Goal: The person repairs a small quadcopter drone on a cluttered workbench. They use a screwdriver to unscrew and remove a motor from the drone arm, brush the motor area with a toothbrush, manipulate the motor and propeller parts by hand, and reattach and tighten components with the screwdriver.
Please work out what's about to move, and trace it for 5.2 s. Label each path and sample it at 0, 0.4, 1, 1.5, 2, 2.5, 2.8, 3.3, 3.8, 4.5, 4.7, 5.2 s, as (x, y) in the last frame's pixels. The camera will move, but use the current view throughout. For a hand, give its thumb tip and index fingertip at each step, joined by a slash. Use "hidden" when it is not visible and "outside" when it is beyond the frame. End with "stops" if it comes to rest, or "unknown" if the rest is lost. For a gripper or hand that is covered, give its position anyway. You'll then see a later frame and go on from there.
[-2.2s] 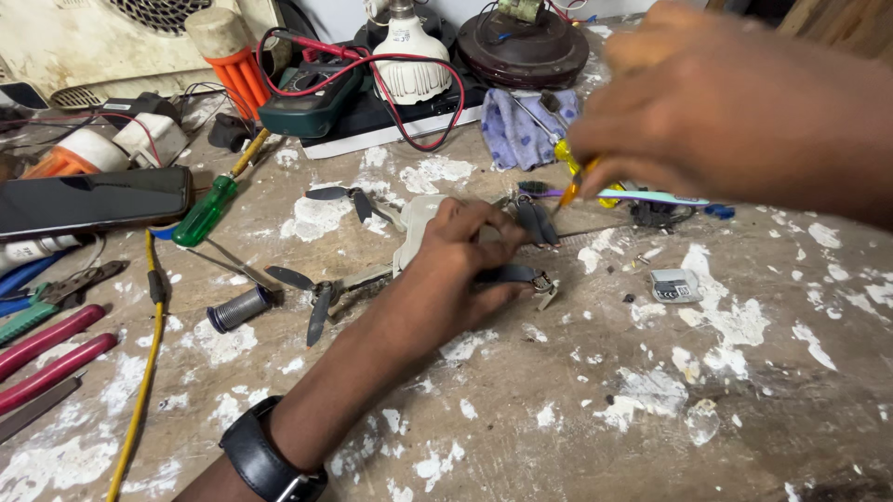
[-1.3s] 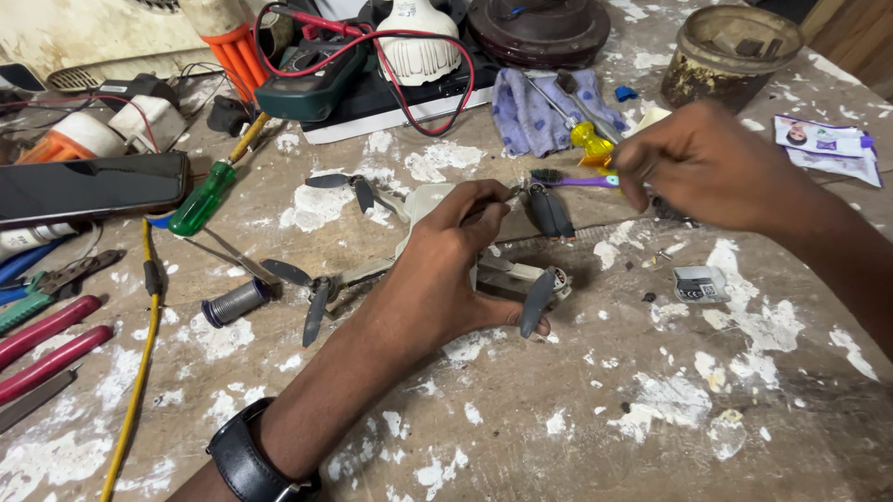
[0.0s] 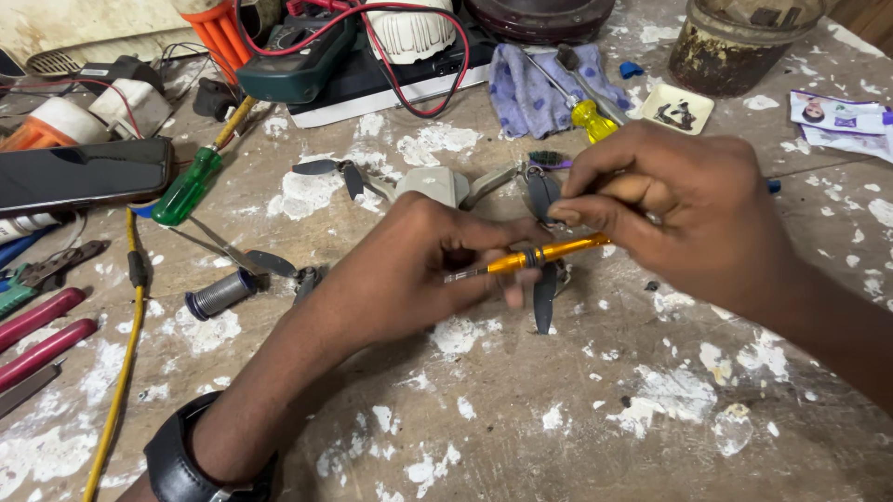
orange precision screwdriver: (537, 255) (455, 186) (394, 191) (404, 197) (408, 201) stops
dark grey propeller blade: (543, 298) (543, 298) (579, 285) (578, 290) (569, 272) (522, 286) (512, 253) (512, 253) (512, 253) (512, 253) (512, 253) (569, 248)
left hand: (514, 285)/(544, 260) (427, 152)/(454, 175) (379, 130)/(398, 184) (395, 140)/(408, 194) (404, 143)/(414, 200) (405, 145)/(416, 202) stops
right hand: (574, 196)/(578, 178) (570, 194)/(585, 161) (595, 342)/(530, 197) (636, 295)/(595, 257) (641, 297)/(574, 182) (640, 249)/(603, 166) (631, 259)/(589, 199) (628, 290)/(567, 234) (663, 281)/(596, 190) (600, 255)/(541, 239) (601, 254)/(510, 281) (697, 129)/(668, 159)

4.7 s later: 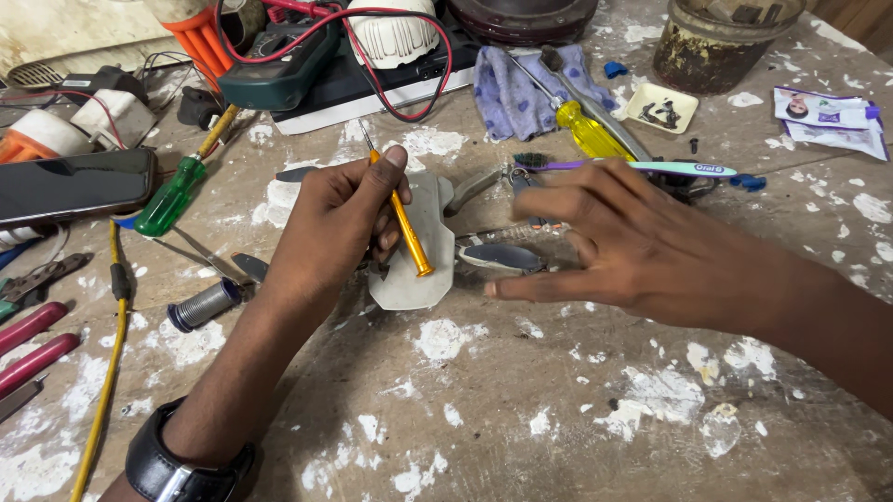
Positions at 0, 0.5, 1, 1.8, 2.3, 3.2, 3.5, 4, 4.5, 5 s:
orange precision screwdriver: (399, 208) (399, 209) (399, 210) (389, 210) (387, 210) (450, 186) (470, 247) (460, 243) (485, 291) (488, 294)
dark grey propeller blade: (502, 257) (558, 250) (502, 273) (502, 273) (502, 273) (502, 273) (502, 273) (513, 253) (562, 233) (543, 230)
tiny black drone part: (639, 286) (639, 286) (639, 286) (639, 286) (637, 288) (570, 257) (550, 257) (549, 288) (557, 294) (561, 275)
left hand: (396, 154)/(405, 210) (397, 154)/(406, 212) (397, 153)/(404, 211) (389, 158)/(395, 218) (389, 157)/(395, 220) (461, 209)/(456, 252) (515, 301)/(504, 239) (491, 257)/(473, 230) (503, 315)/(528, 268) (510, 313)/(524, 270)
right hand: (591, 255)/(500, 284) (683, 127)/(655, 158) (664, 137)/(640, 163) (651, 286)/(637, 278) (649, 300)/(629, 282) (591, 270)/(575, 249) (572, 267)/(567, 249) (572, 297)/(576, 286) (585, 309)/(597, 297) (589, 287)/(595, 273)

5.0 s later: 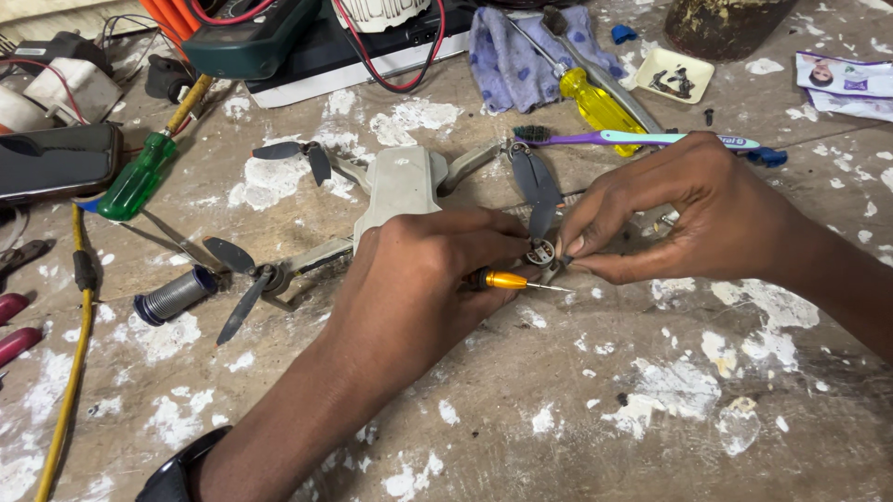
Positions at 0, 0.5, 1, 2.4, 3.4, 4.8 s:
orange precision screwdriver: (486, 279) (487, 274) (489, 274) (495, 282) (497, 283) (499, 295)
dark grey propeller blade: (544, 211) (547, 211) (545, 211) (538, 215) (533, 210) (526, 211)
tiny black drone part: (567, 259) (554, 251) (551, 251) (548, 252) stops
left hand: (509, 298)/(524, 253) (514, 289)/(525, 238) (519, 287)/(537, 240) (522, 288)/(534, 238) (519, 299)/(533, 239) (523, 307)/(530, 262)
right hand: (592, 271)/(599, 256) (582, 262)/(581, 248) (583, 261)/(573, 248) (569, 268)/(556, 255) (571, 267)/(558, 251) (563, 262)/(554, 246)

